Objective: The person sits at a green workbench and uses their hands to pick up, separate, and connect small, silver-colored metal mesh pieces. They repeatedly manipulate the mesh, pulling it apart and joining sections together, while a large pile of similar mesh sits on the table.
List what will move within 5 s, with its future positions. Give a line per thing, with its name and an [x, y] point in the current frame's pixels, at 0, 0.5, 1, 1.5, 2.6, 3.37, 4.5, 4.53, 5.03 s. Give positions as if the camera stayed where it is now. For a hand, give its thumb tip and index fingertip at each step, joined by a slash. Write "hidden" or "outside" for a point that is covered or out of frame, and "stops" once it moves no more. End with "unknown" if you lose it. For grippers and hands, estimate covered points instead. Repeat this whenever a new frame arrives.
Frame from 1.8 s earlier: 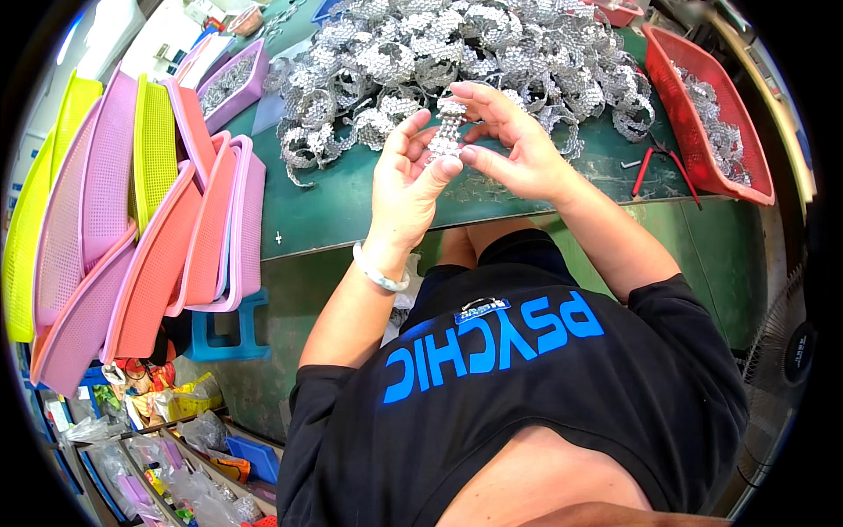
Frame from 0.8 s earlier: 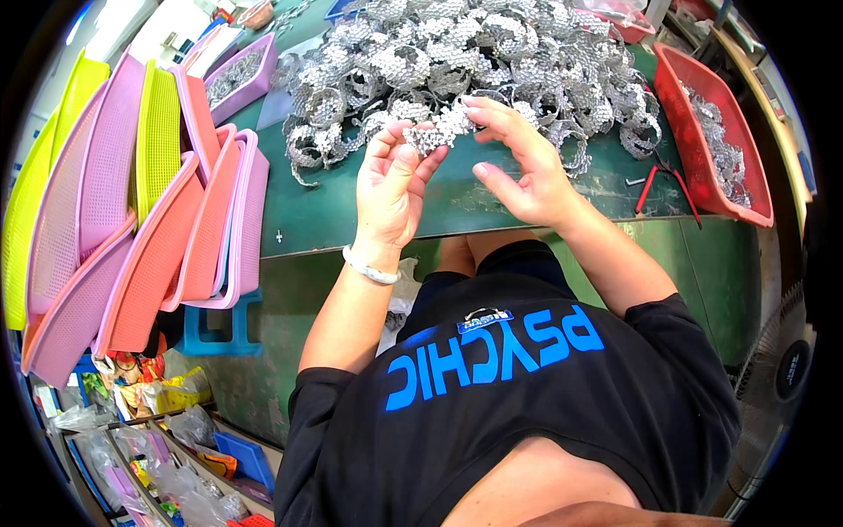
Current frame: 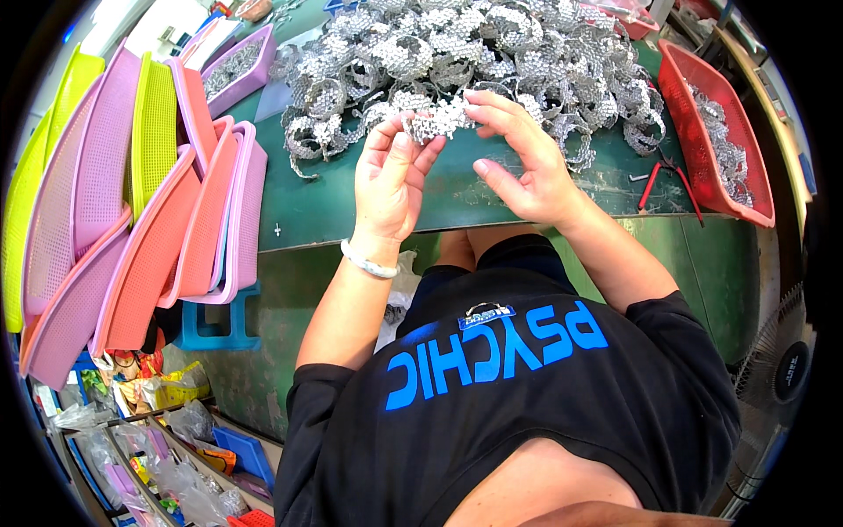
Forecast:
silver metal mesh cuff: [437, 121] [431, 122] [427, 126] [428, 131] [447, 125] [429, 135] stops
left hand: [402, 134]/[406, 117] [397, 132]/[406, 114] [411, 138]/[413, 111] [389, 136]/[426, 111] [412, 143]/[409, 130] [441, 148]/[413, 125] [412, 147]/[428, 134] [410, 148]/[428, 133] [403, 148]/[428, 130]
right hand: [483, 163]/[472, 112] [473, 172]/[456, 126] [472, 168]/[467, 111] [464, 141]/[467, 95] [461, 146]/[480, 89] [462, 170]/[464, 112] [472, 174]/[470, 132] [472, 175]/[468, 137] [469, 181]/[461, 158]

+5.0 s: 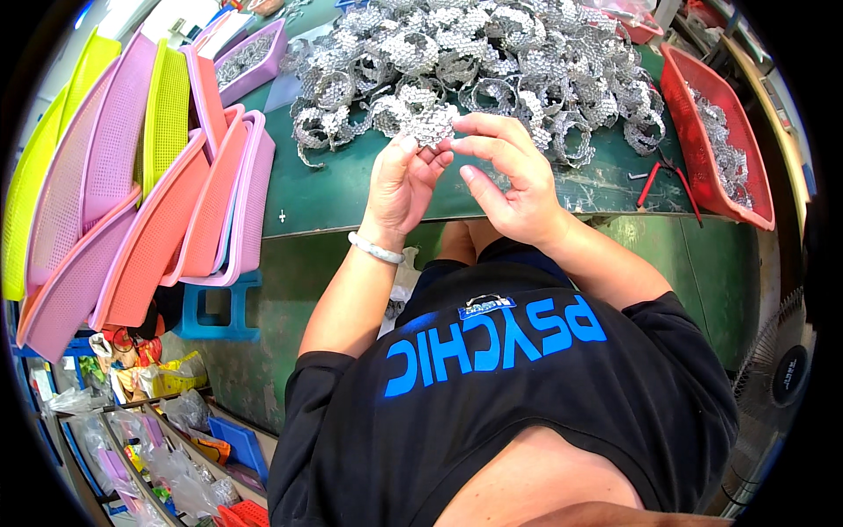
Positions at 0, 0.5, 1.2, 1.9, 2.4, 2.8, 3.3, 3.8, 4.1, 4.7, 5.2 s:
silver metal mesh cuff: [429, 124] [424, 122] [423, 120] [427, 126] [442, 141] [443, 142] [445, 142] [426, 135] [419, 134] [451, 131] [467, 131]
left hand: [407, 137]/[432, 122] [408, 137]/[422, 116] [413, 140]/[421, 113] [430, 143]/[410, 113] [452, 155]/[417, 117] [453, 156]/[419, 119] [451, 154]/[433, 121] [380, 137]/[442, 129] [373, 135]/[439, 131] [462, 159]/[439, 104] [479, 167]/[432, 97]
right hand: [469, 170]/[462, 146] [469, 171]/[460, 150] [470, 173]/[462, 153] [485, 142]/[476, 116] [478, 130]/[466, 91] [481, 133]/[462, 95] [481, 132]/[462, 96] [486, 142]/[472, 101] [482, 150]/[467, 108] [468, 147]/[459, 87] [484, 110]/[470, 93]

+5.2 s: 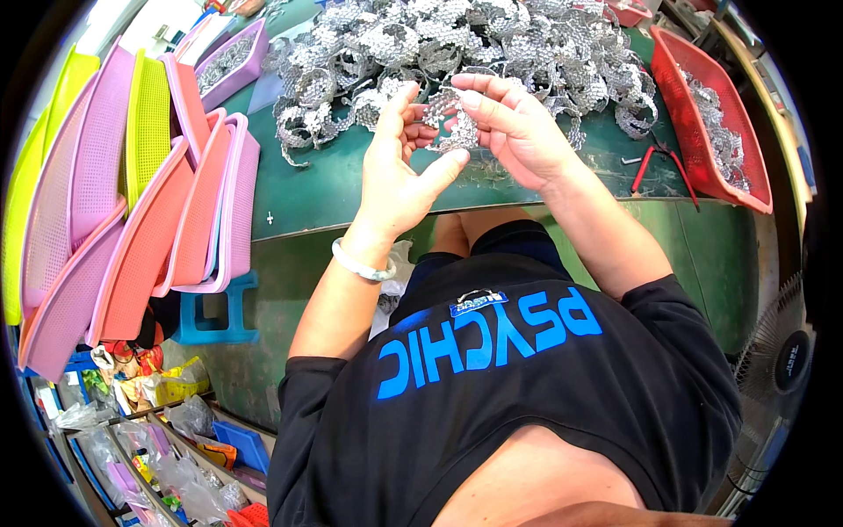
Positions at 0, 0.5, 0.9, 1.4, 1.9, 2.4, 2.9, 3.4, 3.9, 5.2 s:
silver metal mesh cuff: [452, 121] [453, 122] [452, 120] [450, 121] [452, 106] [458, 106] [450, 115] [433, 123] [424, 129] [388, 139]
left hand: [465, 158]/[414, 88] [461, 153]/[414, 90] [460, 147]/[415, 96] [456, 145]/[414, 97] [444, 143]/[407, 103] [444, 150]/[421, 104] [458, 145]/[423, 98] [454, 144]/[412, 94] [442, 158]/[403, 92] [343, 143]/[397, 118]
right hand: [468, 99]/[454, 82] [477, 99]/[455, 92] [478, 99]/[459, 100] [477, 98]/[455, 100] [473, 100]/[466, 71] [451, 141]/[478, 67] [454, 156]/[466, 86] [454, 162]/[446, 116] [450, 160]/[461, 84] [435, 164]/[430, 101]

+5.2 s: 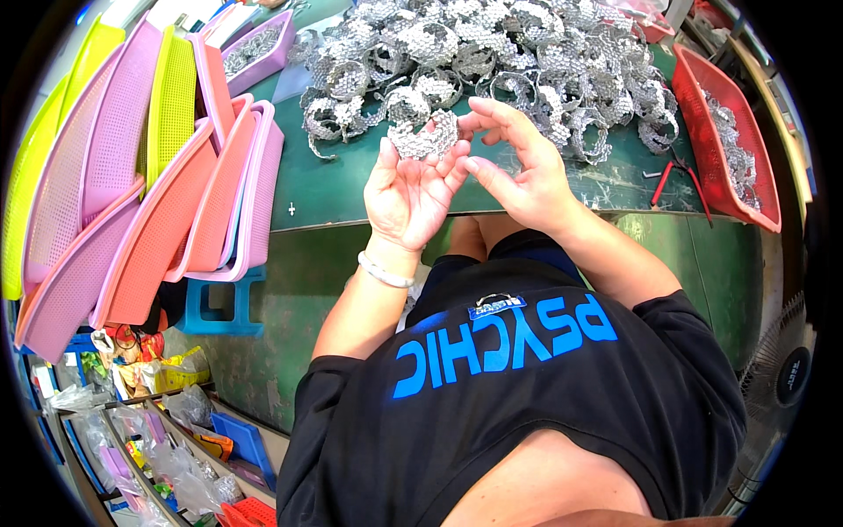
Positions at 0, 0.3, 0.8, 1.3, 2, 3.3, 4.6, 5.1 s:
silver metal mesh cuff: [424, 137] [421, 141] [420, 146] [419, 146] [439, 150] [450, 162] [436, 166] [427, 172]
left hand: [378, 137]/[434, 116] [372, 138]/[435, 117] [373, 139]/[438, 118] [371, 139]/[441, 120] [391, 142]/[455, 141] [407, 144]/[462, 158] [402, 148]/[473, 157] [391, 158]/[464, 167]
right hand: [472, 164]/[473, 102] [471, 169]/[470, 108] [471, 181]/[463, 125] [471, 179]/[463, 124] [472, 126]/[448, 83] [461, 139]/[403, 103] [444, 125]/[406, 92] [496, 116]/[471, 87]

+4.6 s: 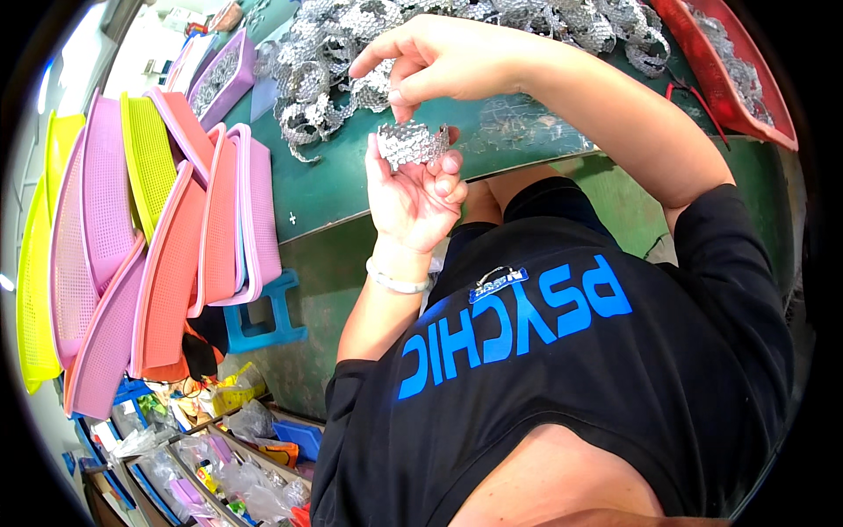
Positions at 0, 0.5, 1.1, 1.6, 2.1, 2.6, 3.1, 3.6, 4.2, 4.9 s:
silver metal mesh cuff: [412, 144] [404, 153] [358, 248] [421, 283] hidden hidden hidden hidden hidden hidden
silver metal mesh cuff: hidden hidden hidden hidden [460, 47] [460, 47] [460, 47] [458, 47] [433, 53] [435, 77]
left hand: [372, 135]/[449, 125] [367, 147]/[440, 138] [315, 251]/[368, 226] [418, 283]/[404, 289] [424, 255]/[420, 252] [448, 224]/[446, 209] [480, 140]/[472, 123] [485, 127]/[476, 114] [452, 102]/[416, 73] [464, 111]/[418, 73]
right hand: [400, 102]/[356, 80] [459, 75]/[426, 53] [523, 50]/[498, 24] [535, 56]/[503, 24] [490, 27]/[464, 1] [487, 22]/[468, 6] [485, 26]/[474, 17] [468, 24]/[471, 23] [437, 40]/[427, 34] [445, 65]/[435, 53]

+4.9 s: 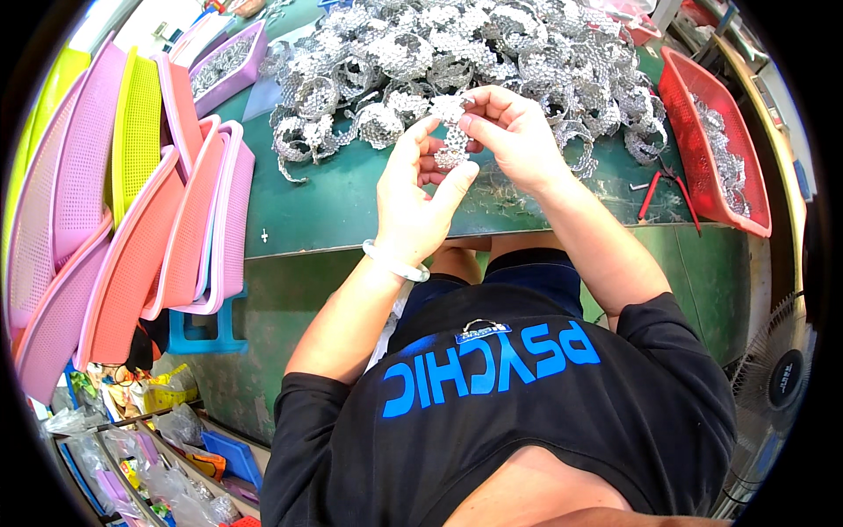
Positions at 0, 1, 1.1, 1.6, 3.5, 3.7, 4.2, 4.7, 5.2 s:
silver metal mesh cuff: [452, 130] [459, 134] [471, 129] [736, 101] hidden hidden hidden hidden hidden
silver metal mesh cuff: [576, 148] [576, 148] [576, 148] [576, 148] [581, 180] [540, 172] [488, 164] [480, 168] [478, 169]
left hand: [469, 170]/[433, 121] [474, 178]/[445, 131] [476, 183]/[446, 130] [454, 194]/[448, 156] [527, 199]/[522, 175] [528, 186]/[520, 167] [495, 199]/[484, 186] [487, 204]/[480, 192] [479, 204]/[477, 191]
right hand: [461, 120]/[454, 105] [468, 119]/[460, 106] [487, 112]/[479, 97] [746, 107]/[750, 102] [602, 201]/[601, 182] [567, 196]/[563, 179] [511, 196]/[519, 134] [493, 199]/[500, 120] [491, 200]/[499, 119]

